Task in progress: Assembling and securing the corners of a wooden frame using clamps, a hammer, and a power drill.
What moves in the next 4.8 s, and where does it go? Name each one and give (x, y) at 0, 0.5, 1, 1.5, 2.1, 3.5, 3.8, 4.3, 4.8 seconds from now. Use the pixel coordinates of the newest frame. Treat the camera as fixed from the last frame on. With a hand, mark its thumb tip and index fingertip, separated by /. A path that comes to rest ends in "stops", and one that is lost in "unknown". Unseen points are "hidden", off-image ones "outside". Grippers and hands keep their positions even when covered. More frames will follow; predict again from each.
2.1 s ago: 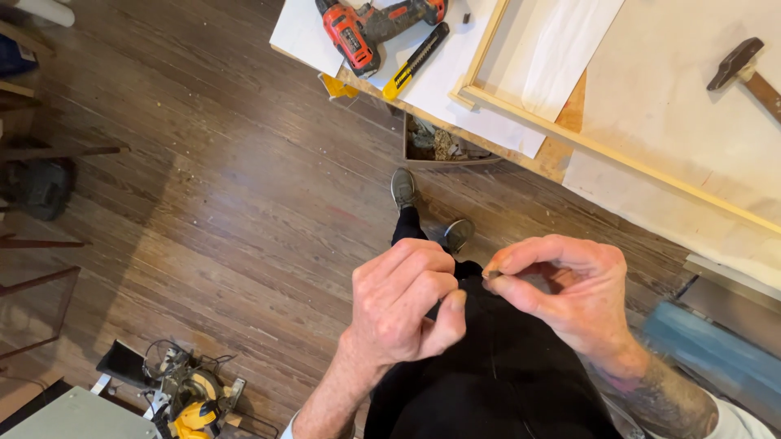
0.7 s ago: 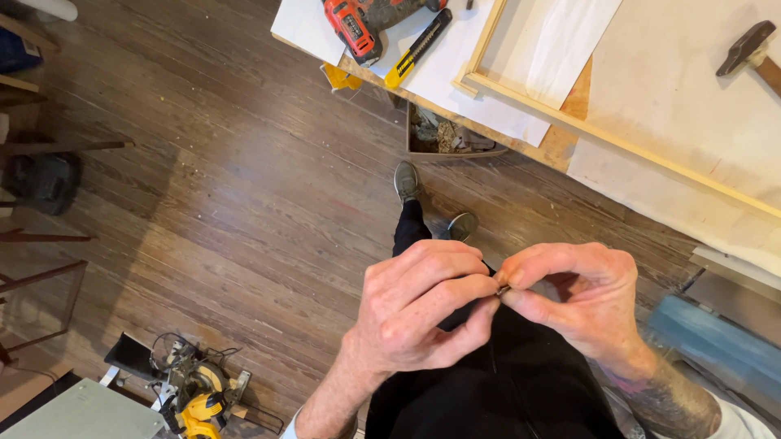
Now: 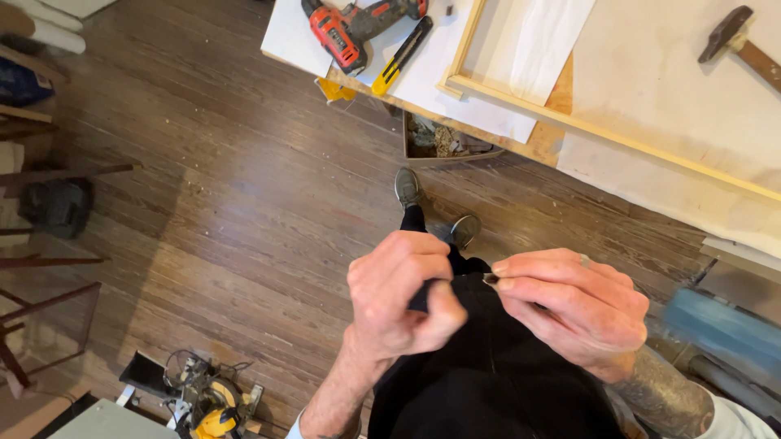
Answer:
wooden-handled hammer: (757, 61) (757, 61) (757, 61) (757, 61) (757, 61) (536, 197) (575, 221) outside outside
small dark metal fastener: (491, 279) (496, 272) (492, 270) (481, 286) (519, 287) hidden (521, 374) (642, 432) (696, 393)
left hand: (449, 275)/(447, 269) (483, 275)/(484, 269) (482, 273)/(480, 271) (473, 276)/(476, 275) (468, 248)/(453, 276) (437, 351)/(436, 348) (513, 379)/(516, 375) (636, 431)/(637, 423) (729, 383)/(736, 376)
right hand: (496, 285)/(510, 275) (520, 290)/(514, 275) (531, 298)/(522, 280) (523, 314)/(510, 292) (537, 298)/(538, 289) (520, 201)/(524, 196) (540, 234)/(541, 228) outside outside

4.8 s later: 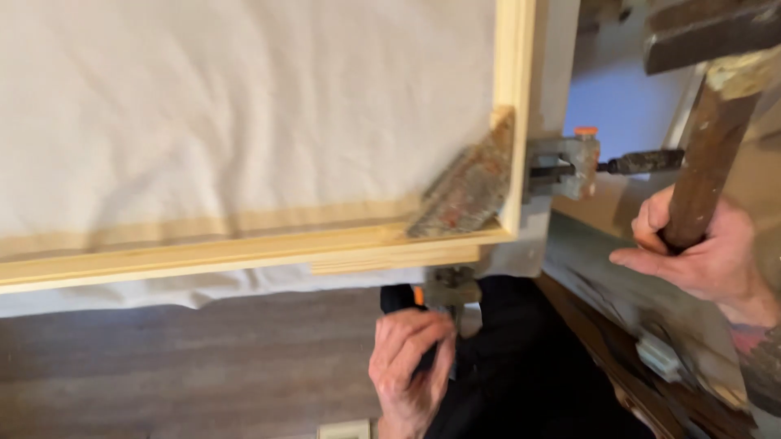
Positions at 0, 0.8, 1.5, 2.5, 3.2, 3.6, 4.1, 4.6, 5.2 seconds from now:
wooden-handled hammer: (714, 128) (612, 136) (599, 208) (580, 215) (578, 209) (588, 212) (578, 216) (583, 211) (573, 207)
small dark metal fastener: (418, 353) (511, 219) (517, 234) (506, 227) (502, 228) (503, 224) (505, 223) stops
left hand: (450, 324)/(444, 318) (501, 237)/(502, 227) (504, 240)/(500, 243) (496, 245)/(497, 231) (491, 239)/(495, 229) (489, 238)/(492, 228) (491, 241)/(498, 227) (489, 238)/(498, 223) (498, 233)/(497, 220)
right hand: (625, 256)/(656, 226) (532, 221)/(565, 213) (529, 223)/(565, 210) (523, 216)/(545, 206) (520, 218)/(546, 181) (523, 213)/(537, 200) (517, 208)/(544, 203) (521, 205)/(536, 197) (524, 204)/(542, 196)

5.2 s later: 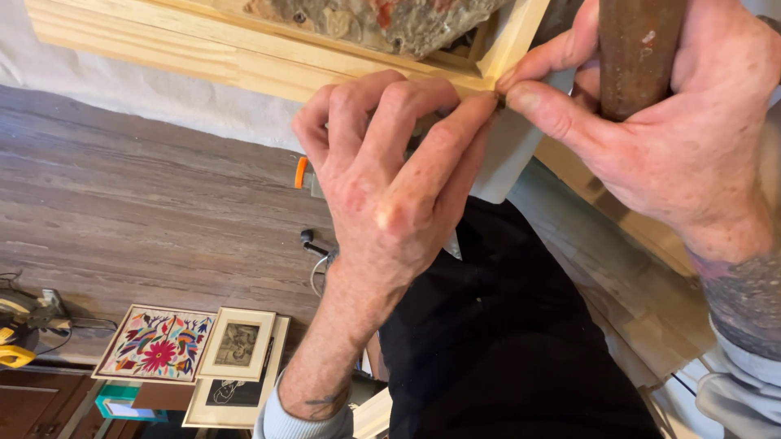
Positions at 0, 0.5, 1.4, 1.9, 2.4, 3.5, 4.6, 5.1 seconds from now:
wooden-handled hammer: (639, 51) outside (616, 267) (666, 292) (626, 274) (761, 306) (683, 254) (766, 306)
small dark metal fastener: (500, 101) (493, 100) (493, 186) (494, 176) (495, 170) hidden hidden hidden
left hand: (482, 128)/(483, 93) (468, 156)/(480, 124) (481, 194)/(477, 186) (477, 187)/(475, 178) (483, 182)/(478, 176) (488, 148)/outside (452, 118)/outside (443, 118)/outside
right hand: (537, 88)/(574, 72) (733, 277)/(733, 269) (639, 374)/(673, 323) (657, 392)/(700, 350) (643, 385)/(683, 340) (710, 420)/(730, 382) (641, 366)/(654, 332) (671, 386)/(680, 355)

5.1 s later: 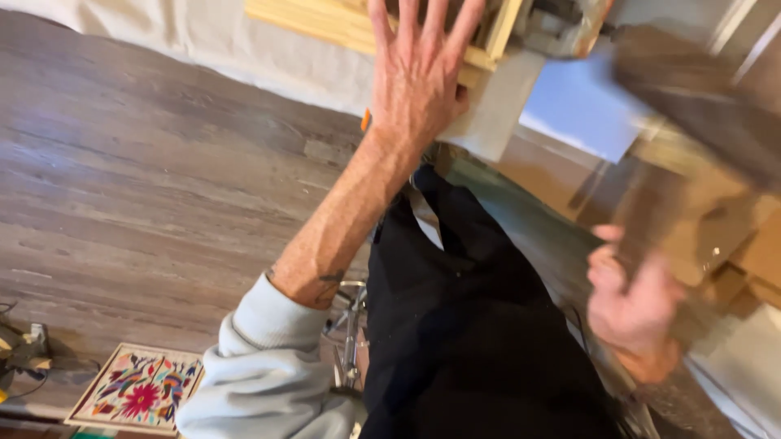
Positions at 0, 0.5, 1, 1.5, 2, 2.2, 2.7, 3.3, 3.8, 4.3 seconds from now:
wooden-handled hammer: (659, 189) (586, 143) (691, 218) (597, 149) (580, 168) (613, 153) (668, 60) outside outside outside
metal screw clamp with black handle: hidden hidden hidden hidden hidden hidden hidden hidden (500, 133) (473, 155)
left hand: (459, 91)/outside (461, 92)/outside (464, 99)/outside (466, 101)/outside (471, 101)/outside (467, 104)/outside (451, 71)/outside (237, 100)/(226, 92) (398, 78)/(425, 47) (496, 104)/(537, 89)
right hand: (612, 258)/(616, 237) (591, 247)/(594, 226) (616, 268)/(617, 246) (597, 251)/(601, 230) (593, 238)/(596, 216) (607, 242)/(608, 224) (681, 154)/(688, 124) outside (452, 155)/(448, 146) (465, 196)/(446, 184)

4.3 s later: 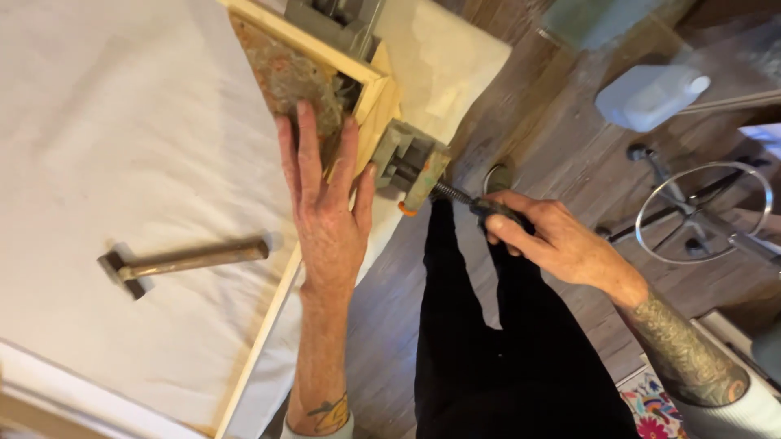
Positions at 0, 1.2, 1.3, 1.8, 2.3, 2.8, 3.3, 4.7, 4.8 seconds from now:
metal screw clamp with black handle: (445, 190) (446, 200) (445, 202) (445, 200) (438, 194) (401, 166) (396, 161) (437, 183) (435, 180)
left hand: (375, 172)/(357, 124) (377, 177)/(370, 134) (376, 175)/(370, 131) (373, 173)/(372, 131) (370, 169)/(368, 128) (361, 160)/(362, 117) (360, 162)/(358, 117) (350, 163)/(363, 121) (350, 164)/(363, 118)
right hand: (498, 218)/(484, 208) (491, 211)/(497, 259) (488, 212)/(499, 256) (488, 212)/(503, 254) (476, 223)/(490, 230) (395, 181)/(409, 97) (388, 171)/(394, 92) (475, 224)/(477, 192) (474, 224)/(474, 191)

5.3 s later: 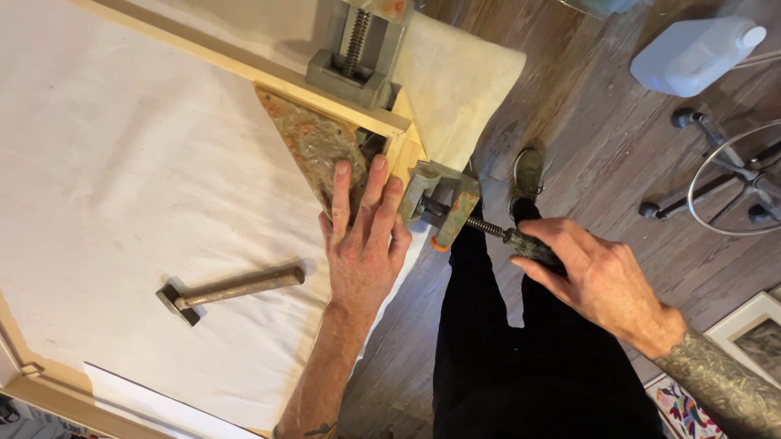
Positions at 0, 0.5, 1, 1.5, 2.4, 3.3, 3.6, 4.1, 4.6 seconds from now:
metal screw clamp with black handle: (475, 222) (474, 222) (471, 224) (492, 222) (476, 237) (476, 237) (476, 237) (476, 237) (496, 247)
left hand: (390, 214)/(396, 179) (389, 213)/(394, 179) (390, 215)/(391, 182) (384, 221)/(392, 181) (401, 194)/(370, 158) (413, 160)/(386, 127) (412, 162)/(389, 135) (400, 220)/(371, 201) (400, 272)/(392, 257)
right hand: (520, 271)/(531, 225) (519, 257)/(517, 222) (487, 251)/(511, 238) (505, 243)/(521, 238) (528, 197)/(531, 188) (561, 176)/(557, 173) (554, 197)/(546, 192) (549, 225)/(540, 211) (547, 270)/(545, 298)

